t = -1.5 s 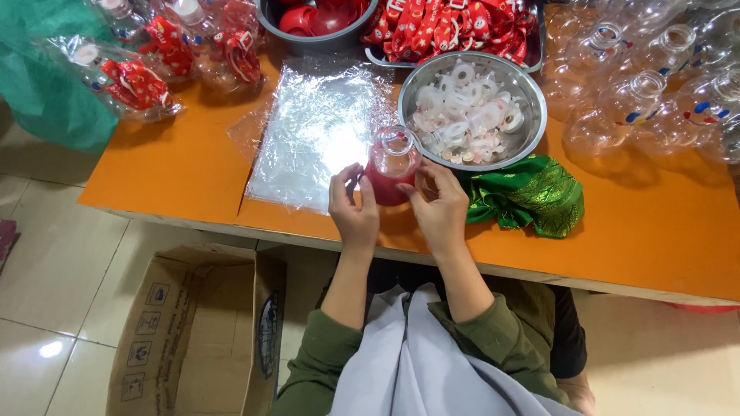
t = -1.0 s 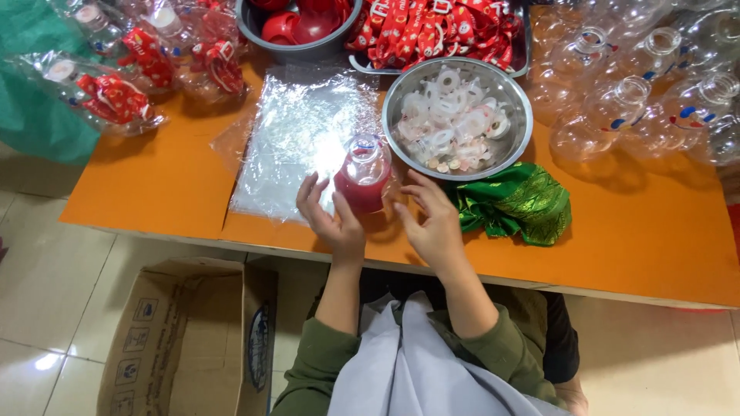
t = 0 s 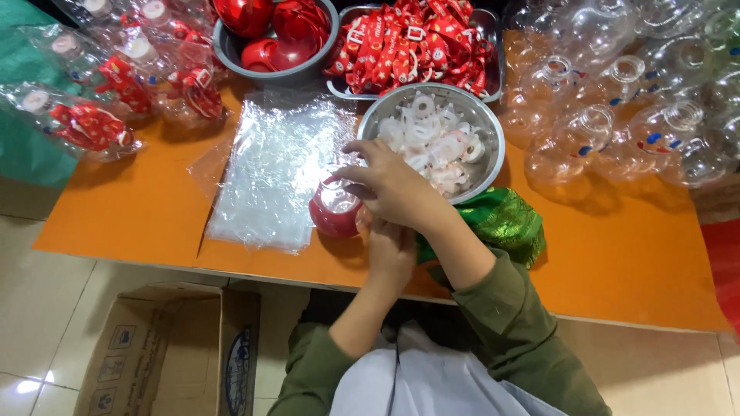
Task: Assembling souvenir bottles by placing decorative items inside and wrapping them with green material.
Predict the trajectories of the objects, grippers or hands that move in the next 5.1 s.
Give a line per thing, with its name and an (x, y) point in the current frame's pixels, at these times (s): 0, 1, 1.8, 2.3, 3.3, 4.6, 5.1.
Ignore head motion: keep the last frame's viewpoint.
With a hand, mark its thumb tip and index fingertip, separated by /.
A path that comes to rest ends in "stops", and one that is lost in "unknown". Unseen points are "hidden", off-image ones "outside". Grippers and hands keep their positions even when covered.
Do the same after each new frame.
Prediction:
clear bottle with red base: (338, 202) (344, 221) (332, 202) (327, 204) (324, 196) stops
white plastic ring cap: hidden hidden hidden hidden hidden (429, 159) (412, 195)
left hand: (395, 219)/(402, 218) (387, 240)/(337, 215) (366, 215)/(313, 184) (357, 212)/(308, 186) (419, 181)/(420, 166) (431, 175)/(425, 158) (422, 209)/(409, 187)
right hand: (347, 185)/(335, 178) (405, 234)/(408, 226) (341, 201)/(340, 193) (334, 195)/(331, 179) (424, 173)/(418, 162) (457, 156)/(452, 150) (524, 194)/(522, 191)

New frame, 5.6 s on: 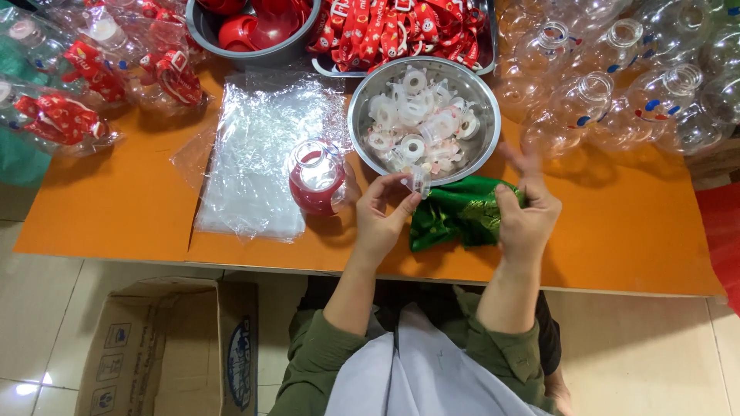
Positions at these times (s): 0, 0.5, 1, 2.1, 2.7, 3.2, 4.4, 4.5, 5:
white plastic ring cap: (417, 180) (409, 178) (408, 178) (410, 184) (406, 181) (410, 180) (401, 179) (401, 179) (407, 181)
green cloth with gold pattern: (465, 213) (433, 222) (426, 228) (422, 233) stops
left hand: (422, 196)/(408, 173) (412, 189)/(399, 170) (410, 190)/(400, 177) (415, 203)/(394, 161) (413, 194)/(397, 163) (417, 198)/(406, 171) (406, 194)/(399, 175) (407, 195)/(400, 175) (412, 201)/(407, 179)
right hand: (496, 183)/(504, 208) (439, 181)/(435, 178) (422, 191)/(411, 185) (410, 199)/(421, 190) (406, 196)/(414, 195) (417, 179)/(418, 189) (433, 173)/(415, 185) (415, 177)/(413, 185) (414, 175)/(417, 181)

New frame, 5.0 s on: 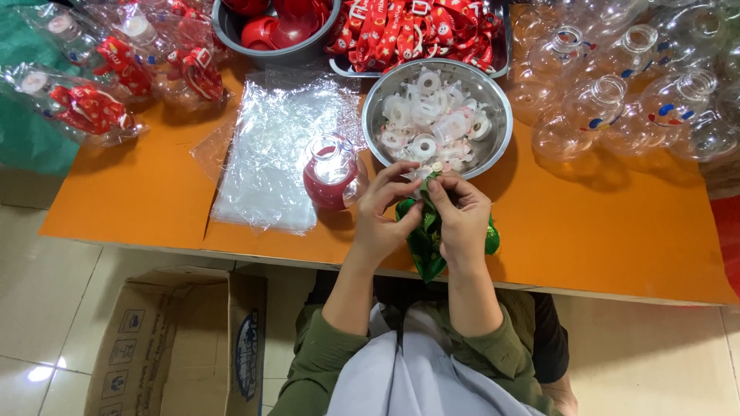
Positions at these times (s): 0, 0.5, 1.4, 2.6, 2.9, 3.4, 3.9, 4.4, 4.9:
white plastic ring cap: (421, 180) (401, 174) (413, 177) (408, 175) (407, 177) (401, 176) (397, 176) (405, 174) (414, 176)
left hand: (425, 200)/(421, 178) (399, 185)/(393, 164) (412, 192)/(412, 173) (404, 191)/(403, 170) (403, 190)/(402, 168) (394, 185)/(396, 164) (386, 182)/(393, 160) (398, 183)/(398, 160) (416, 194)/(405, 165)
right hand: (427, 175)/(430, 181) (408, 189)/(412, 191) (421, 187)/(422, 179) (425, 185)/(415, 177) (423, 197)/(413, 193) (419, 190)/(405, 184) (413, 195)/(396, 185) (414, 197)/(408, 186) (430, 184)/(430, 187)

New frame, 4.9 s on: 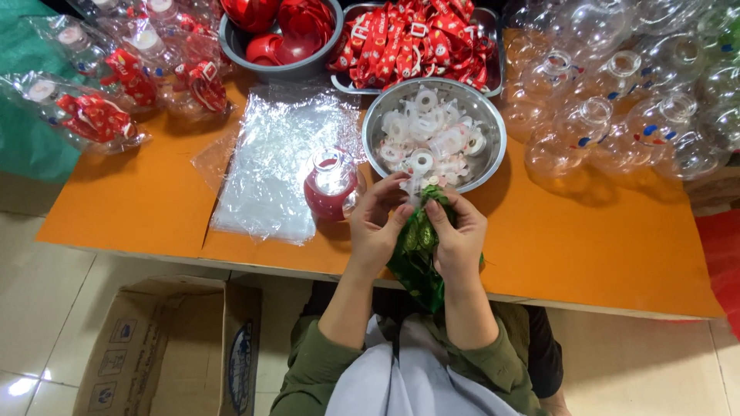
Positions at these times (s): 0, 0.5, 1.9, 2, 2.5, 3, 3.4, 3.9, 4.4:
white plastic ring cap: (413, 188) (409, 191) (404, 194) stops
left hand: (414, 205)/(404, 177) (406, 197)/(407, 177) (391, 195)/(405, 189) (393, 198)/(402, 195) (388, 198)/(391, 203) (382, 204)/(387, 209) (415, 208)/(397, 176) (418, 213)/(390, 174) (405, 209)/(399, 172)
right hand: (428, 197)/(428, 199) (421, 199)/(415, 187) (423, 202)/(420, 193) (422, 199)/(419, 191) (409, 203)/(416, 197) (409, 206)/(416, 198) (420, 205)/(420, 207) (423, 202)/(425, 199) (418, 208)/(416, 203)

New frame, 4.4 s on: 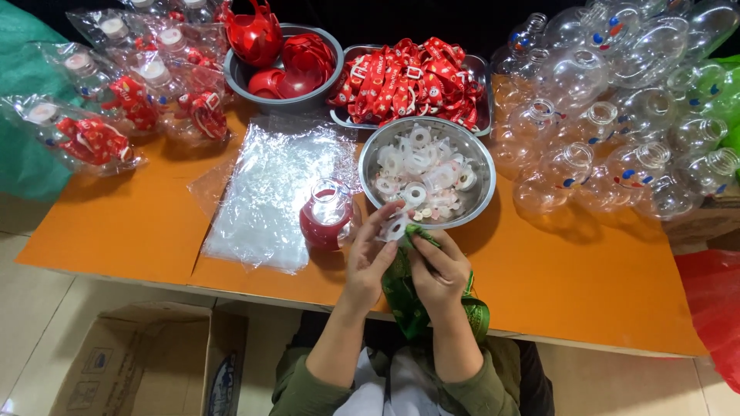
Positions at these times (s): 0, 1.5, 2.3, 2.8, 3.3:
white plastic ring cap: (394, 228) (388, 251) (393, 248) (383, 247) (375, 248)
left hand: (399, 241)/(394, 206) (376, 256)/(396, 245) (409, 270)/(378, 211) (403, 272)/(356, 207) (373, 261)/(379, 223)
right hand: (411, 240)/(409, 235) (403, 250)/(407, 237) (408, 245)/(412, 237) (427, 245)/(429, 234) (388, 260)/(389, 257)

